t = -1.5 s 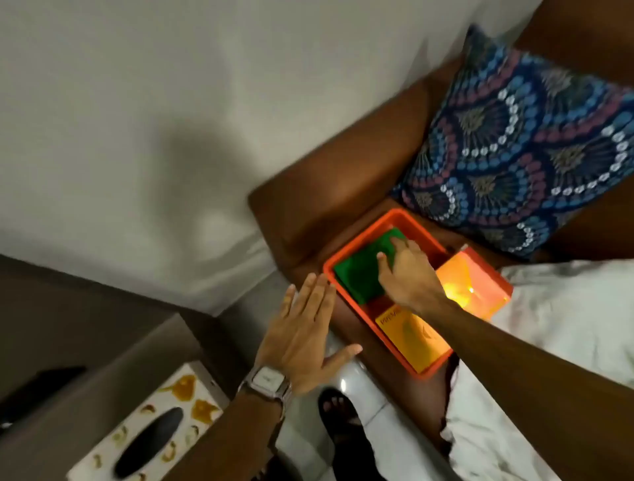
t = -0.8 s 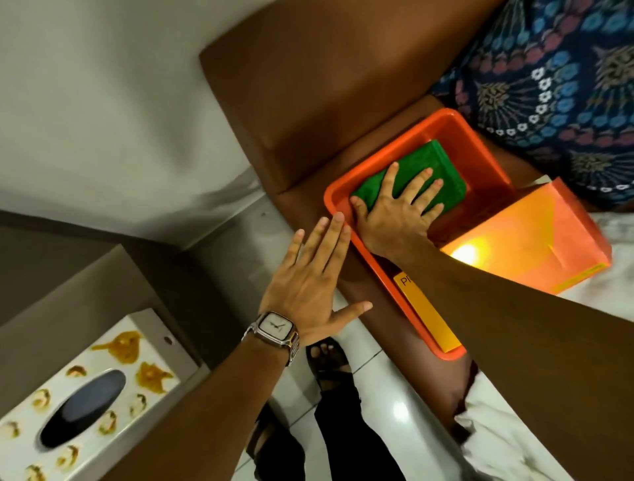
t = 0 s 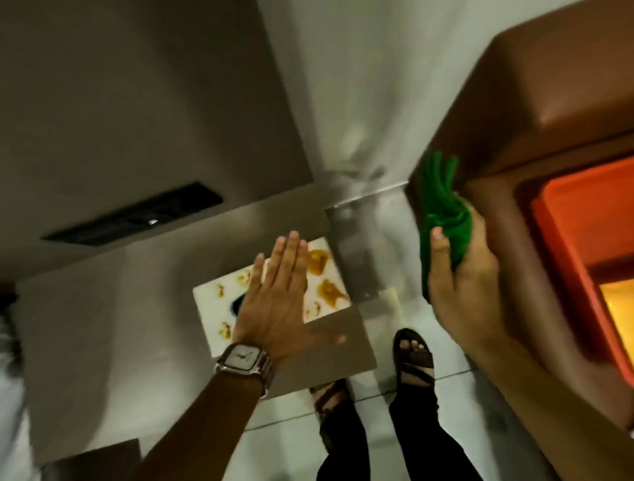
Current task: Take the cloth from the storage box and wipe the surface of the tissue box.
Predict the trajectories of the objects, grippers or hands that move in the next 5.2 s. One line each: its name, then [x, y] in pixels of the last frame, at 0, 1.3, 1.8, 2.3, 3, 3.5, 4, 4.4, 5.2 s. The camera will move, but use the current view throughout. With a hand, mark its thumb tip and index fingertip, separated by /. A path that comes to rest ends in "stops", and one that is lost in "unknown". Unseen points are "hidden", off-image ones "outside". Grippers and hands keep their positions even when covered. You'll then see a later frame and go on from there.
green cloth: [444, 218] [308, 282] [302, 280] [308, 275] [267, 279] [271, 280] [248, 288] [248, 291] [216, 303]
left hand: [350, 328]/[300, 241] [238, 352]/[196, 277] [239, 353]/[197, 277] [239, 353]/[196, 278] [240, 351]/[198, 278] [239, 354]/[200, 278] [242, 353]/[200, 276] [278, 269]/[241, 242] [237, 295]/[209, 271]
right hand: [439, 229]/[449, 197] [293, 310]/[286, 272] [286, 303]/[283, 267] [295, 292]/[293, 253] [234, 290]/[247, 249] [244, 295]/[254, 253] [220, 304]/[227, 263] [295, 255]/[301, 226] [293, 257]/[303, 225]

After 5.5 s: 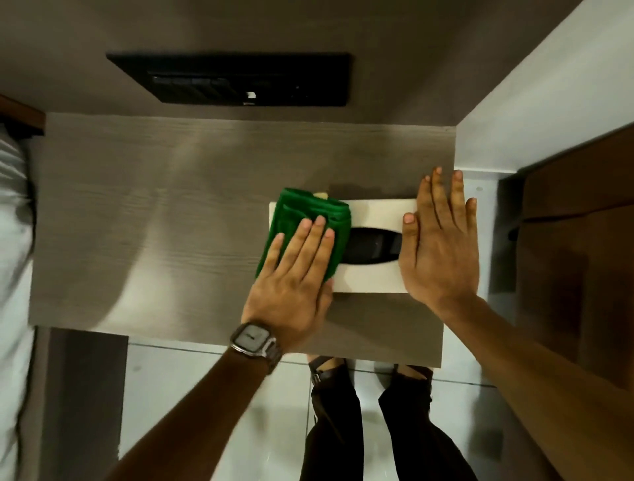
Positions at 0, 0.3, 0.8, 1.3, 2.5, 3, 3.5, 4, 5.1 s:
green cloth: [305, 236] [322, 228] [312, 232] [334, 223] [298, 224] [304, 223] [336, 225] [359, 236] [392, 234]
left hand: [330, 278]/[325, 230] [359, 235]/[344, 188] [342, 256]/[332, 206] [355, 268]/[359, 223] [333, 223]/[312, 179] [340, 219]/[315, 176] [374, 236]/[356, 189] [289, 223]/[272, 184] [308, 230]/[284, 189]
right hand: [411, 213]/[432, 176] [411, 212]/[430, 176] [408, 211]/[429, 174] [413, 210]/[431, 176] [410, 211]/[431, 174] [409, 211]/[432, 174] [414, 210]/[431, 175] [332, 214]/[350, 170] [364, 259]/[373, 213]

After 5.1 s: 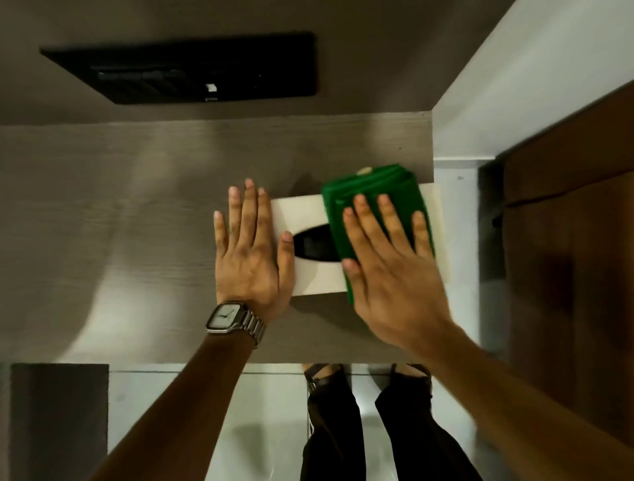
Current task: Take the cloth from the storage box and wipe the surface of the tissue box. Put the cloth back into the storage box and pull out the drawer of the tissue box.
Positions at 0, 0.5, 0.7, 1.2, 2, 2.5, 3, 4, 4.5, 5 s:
green cloth: [376, 226] [349, 224] [422, 221] [614, 222] outside hidden hidden hidden hidden hidden
white tissue box cover with oval slot: [345, 242] [345, 242] [345, 242] [345, 242] [345, 242] [345, 242] [341, 239] [342, 210] [341, 217] [336, 313]
left hand: [286, 230]/[258, 188] [277, 231]/[257, 192] [278, 230]/[256, 190] [285, 223]/[249, 172] outside outside [292, 244]/[264, 257] [293, 200]/[266, 215] [284, 210]/[252, 223] [284, 304]/[261, 309]
right hand: [349, 256]/[355, 206] [319, 229]/[323, 179] [392, 209]/[408, 166] [609, 207]/outside outside outside [392, 225]/[424, 228] [391, 201]/[431, 204] [401, 200]/[444, 194] [388, 295]/[426, 292]

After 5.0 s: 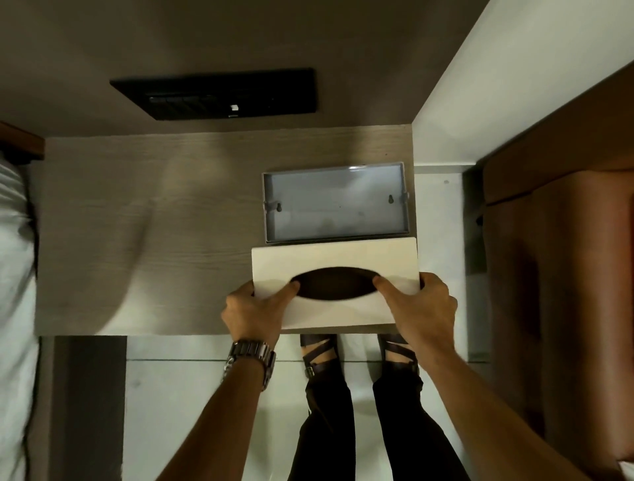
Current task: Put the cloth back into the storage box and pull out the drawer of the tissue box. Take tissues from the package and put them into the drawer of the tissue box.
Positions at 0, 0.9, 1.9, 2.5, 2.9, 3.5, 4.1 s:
left hand: [294, 279]/[275, 285] outside/[573, 165] outside outside outside outside outside
right hand: [378, 272]/[410, 271] outside outside outside outside outside outside

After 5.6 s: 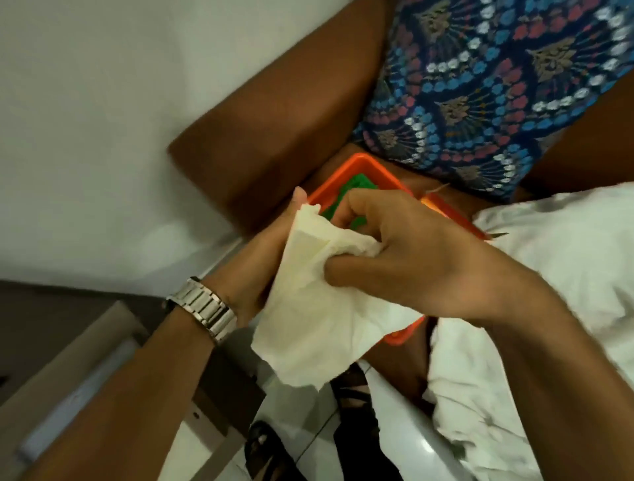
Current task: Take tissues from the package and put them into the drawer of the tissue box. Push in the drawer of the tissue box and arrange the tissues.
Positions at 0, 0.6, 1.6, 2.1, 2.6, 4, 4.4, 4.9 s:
white tissue box cover with oval slot: [186, 456] [186, 456] [186, 456] [186, 456] [162, 462] [95, 406] [91, 410] [80, 417]
stack of white tissues: [322, 298] [30, 468] [92, 415] [77, 423] [77, 423] [77, 423] [77, 423] [65, 432]
left hand: [305, 213]/[336, 243] outside [68, 439]/[47, 448] outside outside outside outside [90, 478]/outside
right hand: [319, 265]/[327, 246] [79, 405]/[92, 382] [106, 384]/[129, 351] [133, 381]/[142, 392] [151, 437]/[169, 420] [126, 354]/[129, 369] [121, 355]/[130, 371] [63, 432]/[69, 410]

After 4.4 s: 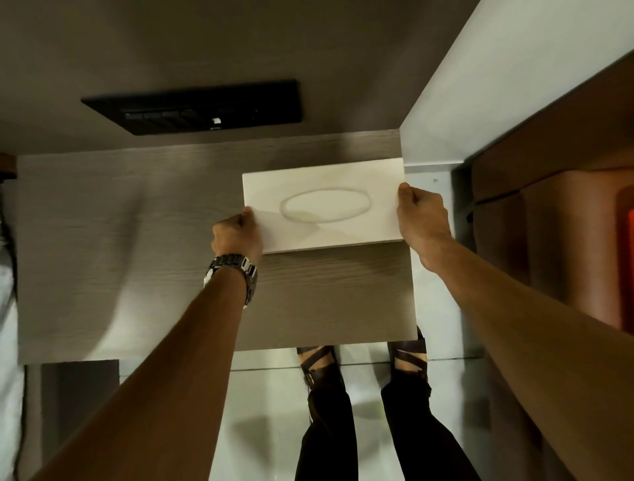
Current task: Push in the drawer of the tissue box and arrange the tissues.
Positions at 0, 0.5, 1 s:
stack of white tissues: [326, 205] [314, 206] [310, 206]
left hand: [245, 206]/[257, 224] [323, 261]/[276, 167] [320, 256]/[267, 171]
right hand: [405, 184]/[392, 203] [320, 206]/[326, 191] [319, 196]/[325, 194]

